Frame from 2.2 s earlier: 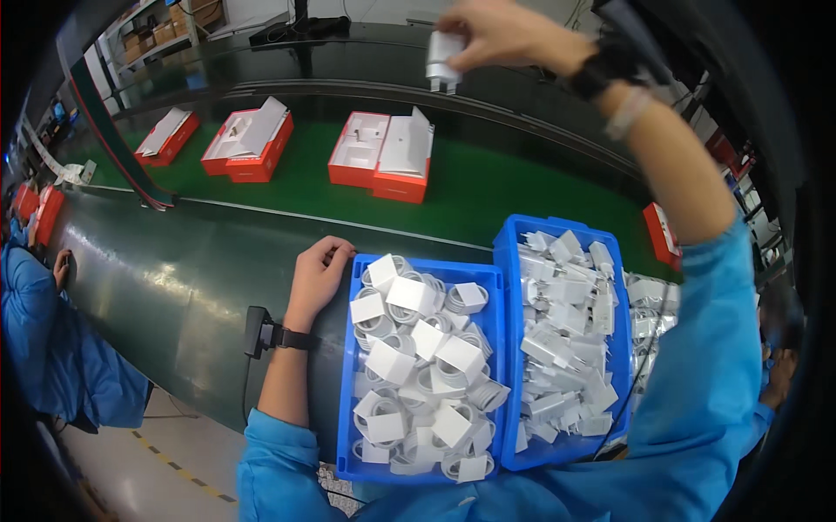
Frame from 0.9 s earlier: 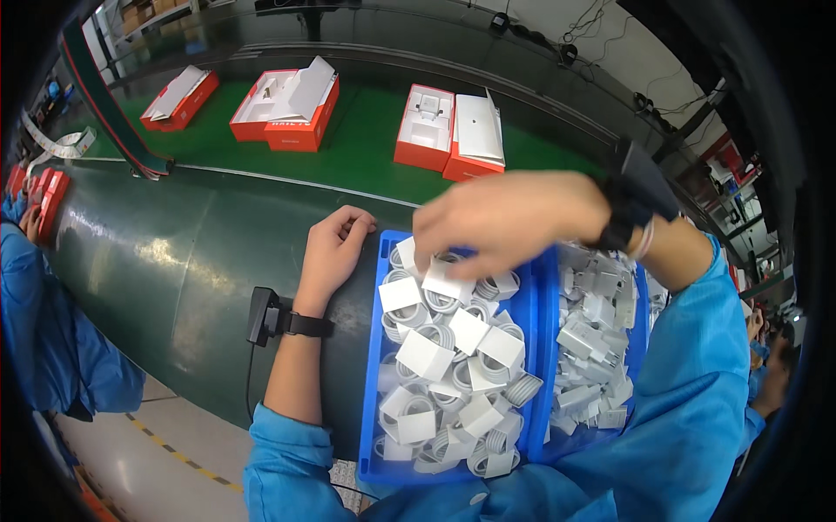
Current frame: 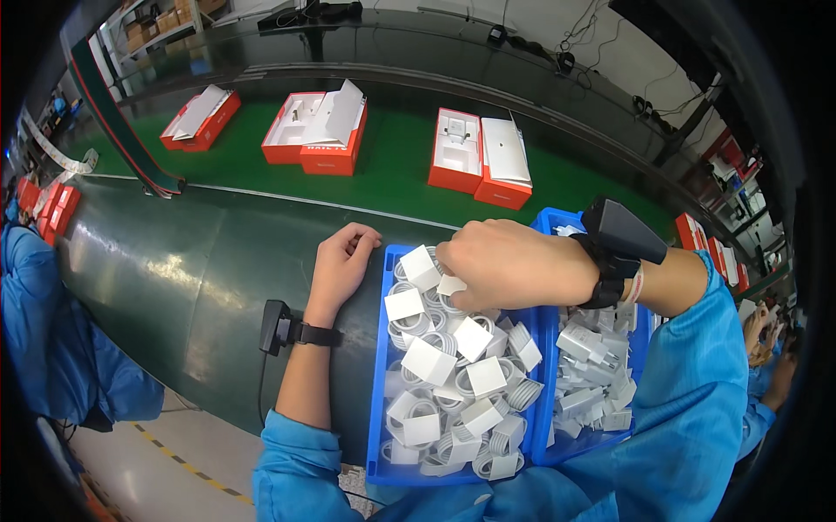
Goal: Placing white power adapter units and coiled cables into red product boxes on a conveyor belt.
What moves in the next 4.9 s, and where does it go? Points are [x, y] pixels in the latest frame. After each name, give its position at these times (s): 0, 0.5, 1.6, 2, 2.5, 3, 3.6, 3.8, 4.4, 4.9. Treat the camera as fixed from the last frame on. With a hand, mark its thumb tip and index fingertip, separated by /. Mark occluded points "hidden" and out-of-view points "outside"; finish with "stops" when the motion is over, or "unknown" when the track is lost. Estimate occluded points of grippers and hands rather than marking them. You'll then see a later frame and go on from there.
coiled white cable: [451, 286] [491, 150] [520, 175] [520, 175] [520, 175] [520, 175] [520, 175] hidden hidden hidden
white power adapter: hidden hidden [569, 264] [598, 285] [617, 274] [594, 246] [587, 249] [592, 195] [435, 112] [438, 126]
right hand: [474, 297]/[478, 274] [494, 155]/[495, 140] [616, 204]/[608, 187] [599, 301]/[590, 274] [615, 274]/[608, 256] [580, 254]/[580, 223] [587, 262]/[578, 223] [598, 211]/[580, 166] [441, 116]/[437, 91] [446, 132]/[445, 121]

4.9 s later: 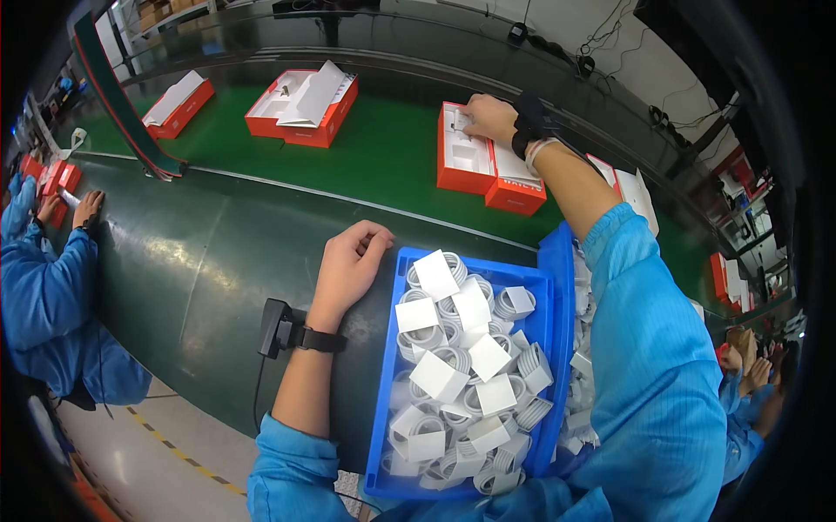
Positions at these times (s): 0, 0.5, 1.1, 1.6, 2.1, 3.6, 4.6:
white power adapter: [460, 121] [694, 233] stops
coiled white cable: [436, 274] [432, 277] hidden hidden [459, 295] hidden hidden
left hand: [383, 235]/[386, 237] [379, 233]/[384, 235] [380, 233]/[385, 236] [380, 233]/[385, 235] [380, 231]/[386, 234] [374, 231]/[378, 233] [364, 236]/[366, 238]
right hand: [467, 128]/[465, 117] [430, 279]/[442, 260] [433, 275]/[444, 265] [444, 286]/[454, 272] [466, 313]/[475, 277] [575, 206]/[570, 188] [591, 199]/[592, 198]

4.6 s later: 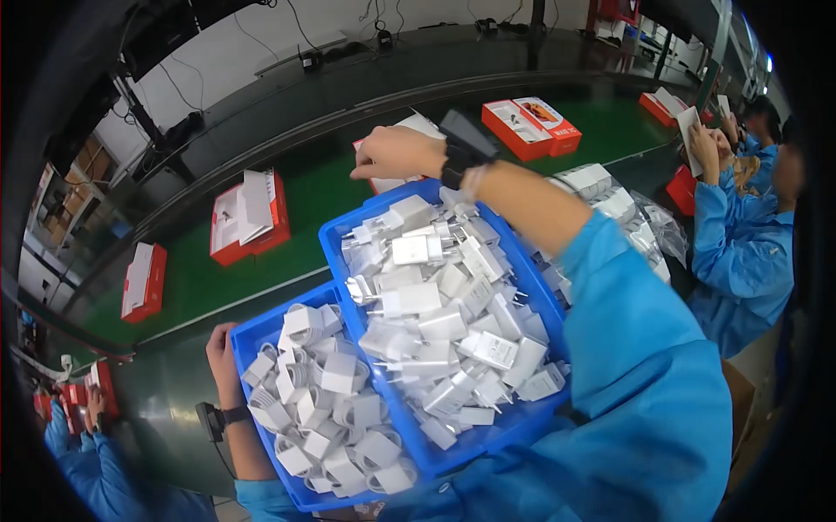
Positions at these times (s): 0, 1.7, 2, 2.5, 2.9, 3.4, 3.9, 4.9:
white power adapter: hidden [455, 205] [453, 203] [434, 209] stops
coiled white cable: hidden [258, 367] [258, 367] [258, 367] [258, 367] [232, 390] [304, 177] [367, 172]
left hand: [233, 330]/[239, 330] [222, 317]/[237, 325] [227, 316]/[242, 327] [225, 317]/[239, 327] [241, 391]/[233, 366] [248, 405]/[231, 372] [309, 181]/[298, 175] [340, 196]/[339, 190]
right hand: [363, 180]/[372, 176] [483, 222]/[454, 218] [472, 214]/[453, 209] [440, 209]/[419, 194] [444, 211]/[422, 196] [453, 220]/[420, 195] [450, 223]/[422, 202] [454, 222]/[428, 202]

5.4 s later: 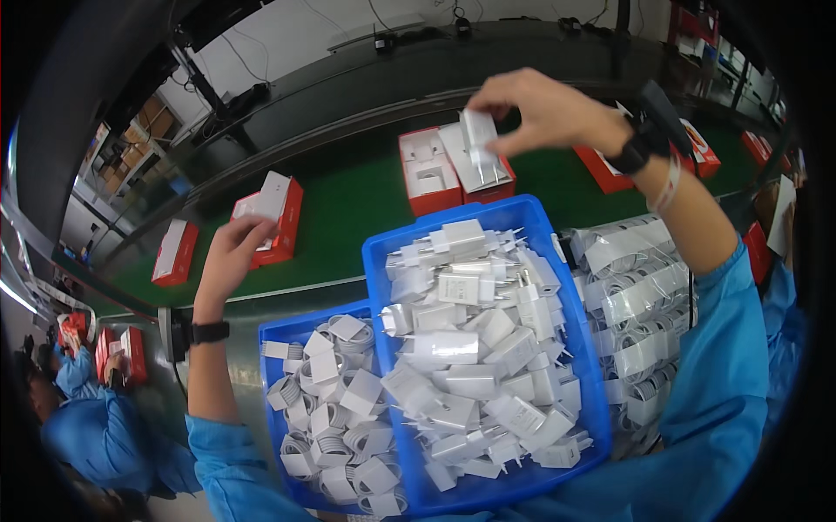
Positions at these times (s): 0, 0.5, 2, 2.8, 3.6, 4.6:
white power adapter: [479, 138] [444, 131] [492, 139] [492, 139] hidden hidden
white power adapter: [462, 236] [462, 236] [477, 237] [500, 229] [489, 213] [366, 165]
left hand: [265, 228]/[274, 230] [256, 309]/[263, 307] stops
right hand: [493, 149]/[476, 110] [451, 132]/[438, 114] [497, 240]/[451, 237] [491, 220]/[476, 203] [490, 232]/[461, 192] [361, 179]/[356, 168]

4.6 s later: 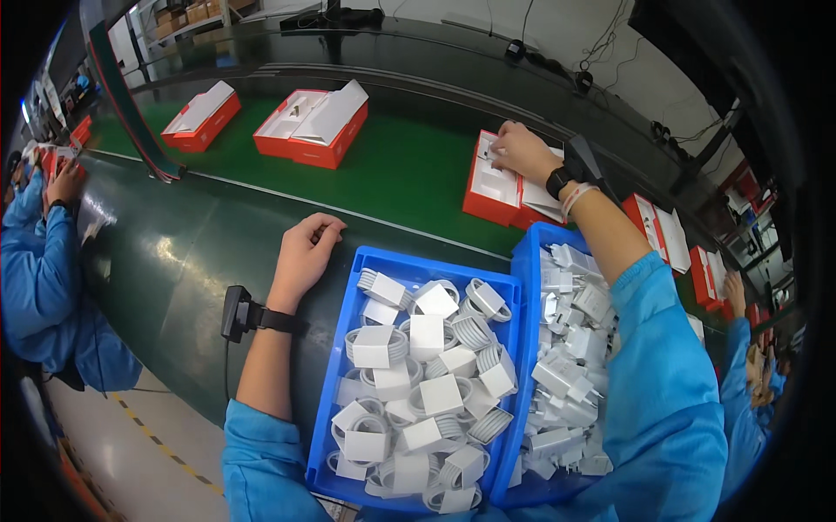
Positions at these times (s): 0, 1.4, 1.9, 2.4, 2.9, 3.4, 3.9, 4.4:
white power adapter: [491, 149] hidden [563, 183] stops
coiled white cable: [486, 299] [531, 194] [562, 218] stops
right hand: [497, 160]/[496, 148] [536, 209]/[532, 186] [574, 207]/[567, 187] [604, 336]/[599, 298] [599, 330]/[593, 290] stops

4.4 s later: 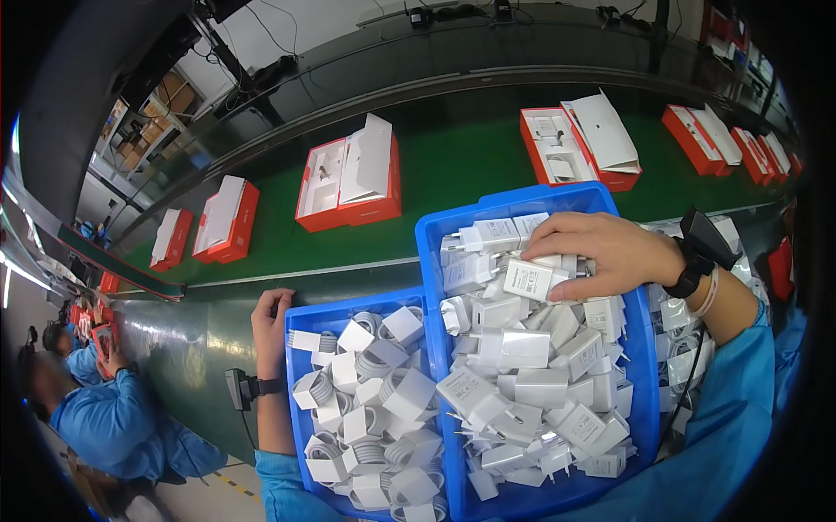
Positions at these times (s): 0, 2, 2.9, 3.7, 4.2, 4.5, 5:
white power adapter: [534, 281] [534, 281] [503, 206] [438, 128] [425, 148] [404, 178] [404, 178]
right hand: [558, 298]/[533, 259] [737, 320]/[766, 282] [514, 220]/[497, 168] [441, 135]/[441, 108] [438, 147]/[444, 142] [390, 315]/[408, 300] [402, 330]/[407, 308]

